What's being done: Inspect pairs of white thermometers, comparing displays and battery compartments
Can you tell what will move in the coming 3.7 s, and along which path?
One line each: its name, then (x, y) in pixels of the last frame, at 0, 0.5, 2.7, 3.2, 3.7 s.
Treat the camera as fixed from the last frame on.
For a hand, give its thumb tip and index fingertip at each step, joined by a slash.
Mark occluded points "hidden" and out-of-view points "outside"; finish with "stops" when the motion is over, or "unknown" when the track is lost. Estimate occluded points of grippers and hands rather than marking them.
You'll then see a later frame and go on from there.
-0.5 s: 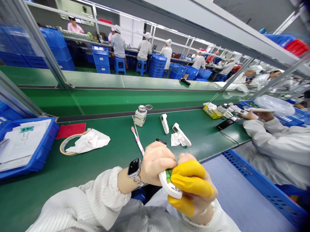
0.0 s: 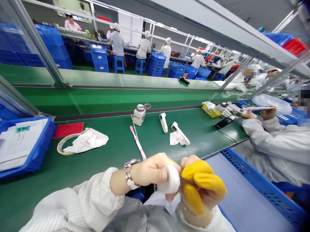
white infrared thermometer: (168, 180) (168, 172) (151, 179) (154, 180) (153, 154)
left hand: (169, 182)/(171, 193) (169, 166)/(172, 181) (150, 183)/(153, 186) (154, 192)/(155, 186) (152, 148)/(159, 159)

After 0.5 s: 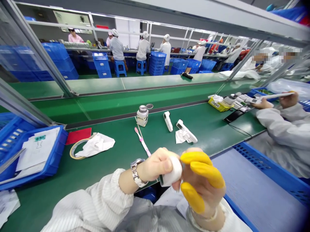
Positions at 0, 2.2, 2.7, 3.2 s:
white infrared thermometer: (172, 171) (153, 179) (156, 179) (154, 154)
left hand: (172, 166)/(178, 180) (151, 183)/(156, 186) (155, 192)/(159, 186) (151, 149)/(161, 158)

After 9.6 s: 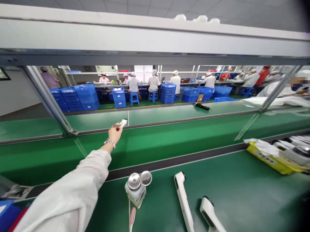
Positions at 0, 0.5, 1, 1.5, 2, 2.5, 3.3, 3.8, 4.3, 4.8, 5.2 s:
white infrared thermometer: (122, 124) (113, 121) stops
white infrared thermometer: (184, 200) (184, 200) (184, 200) (196, 226) hidden hidden outside outside outside outside outside
white infrared thermometer: (212, 218) (212, 218) (212, 218) (211, 217) outside outside outside outside outside outside outside
left hand: (123, 129)/(121, 126) (115, 143)/(114, 141) outside outside unknown

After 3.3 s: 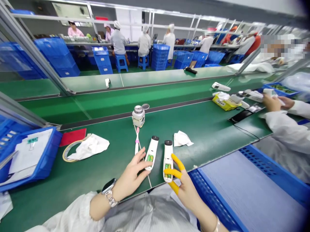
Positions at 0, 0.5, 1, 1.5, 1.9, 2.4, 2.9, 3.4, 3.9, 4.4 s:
white infrared thermometer: (152, 153) (157, 156) (154, 152) (149, 158) (152, 156) (151, 156) (151, 156) (149, 160) stops
white infrared thermometer: (168, 161) (168, 166) (163, 150) (170, 153) (170, 154) (166, 155) (167, 156) (164, 159) (165, 161) (163, 156)
left hand: (148, 171)/(154, 166) (159, 159)/(158, 157) (159, 161)/(156, 148) (155, 157)/(153, 147) (146, 148)/(153, 146) (147, 148)/(153, 147) (147, 148)/(157, 148) (153, 153)/(152, 149) (152, 153)/(151, 150) (148, 152)/(149, 146)
right hand: (169, 179)/(165, 174) (179, 166)/(174, 160) (164, 153)/(162, 146) (167, 154)/(165, 147) (167, 155)/(167, 150) (167, 150)/(159, 151) (168, 149)/(159, 152) (160, 159)/(159, 148) (158, 163)/(158, 154) (160, 154)/(157, 149)

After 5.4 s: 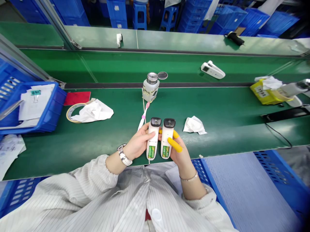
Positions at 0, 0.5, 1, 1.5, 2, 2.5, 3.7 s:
white infrared thermometer: (154, 138) (154, 138) (154, 137) (158, 139) (157, 137) (154, 132) (160, 140)
left hand: (157, 132)/(157, 124) (157, 132)/(158, 124) (152, 127)/(157, 123) (157, 128)/(160, 129) (152, 123)/(160, 128) (146, 121)/(155, 123) (155, 152)/(167, 157)
right hand: (167, 138)/(163, 129) (167, 137)/(163, 129) (173, 137)/(174, 124) (166, 137)/(169, 124) (169, 134)/(169, 125) (166, 131)/(165, 122) (168, 135)/(160, 133)

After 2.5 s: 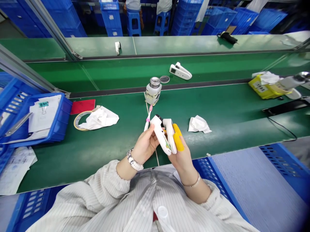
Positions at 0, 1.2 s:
white infrared thermometer: (161, 135) (169, 142)
white infrared thermometer: (170, 136) (177, 142)
left hand: (153, 124)/(161, 125) (165, 154)/(177, 158)
right hand: (174, 133)/(172, 124) (176, 136)/(167, 134)

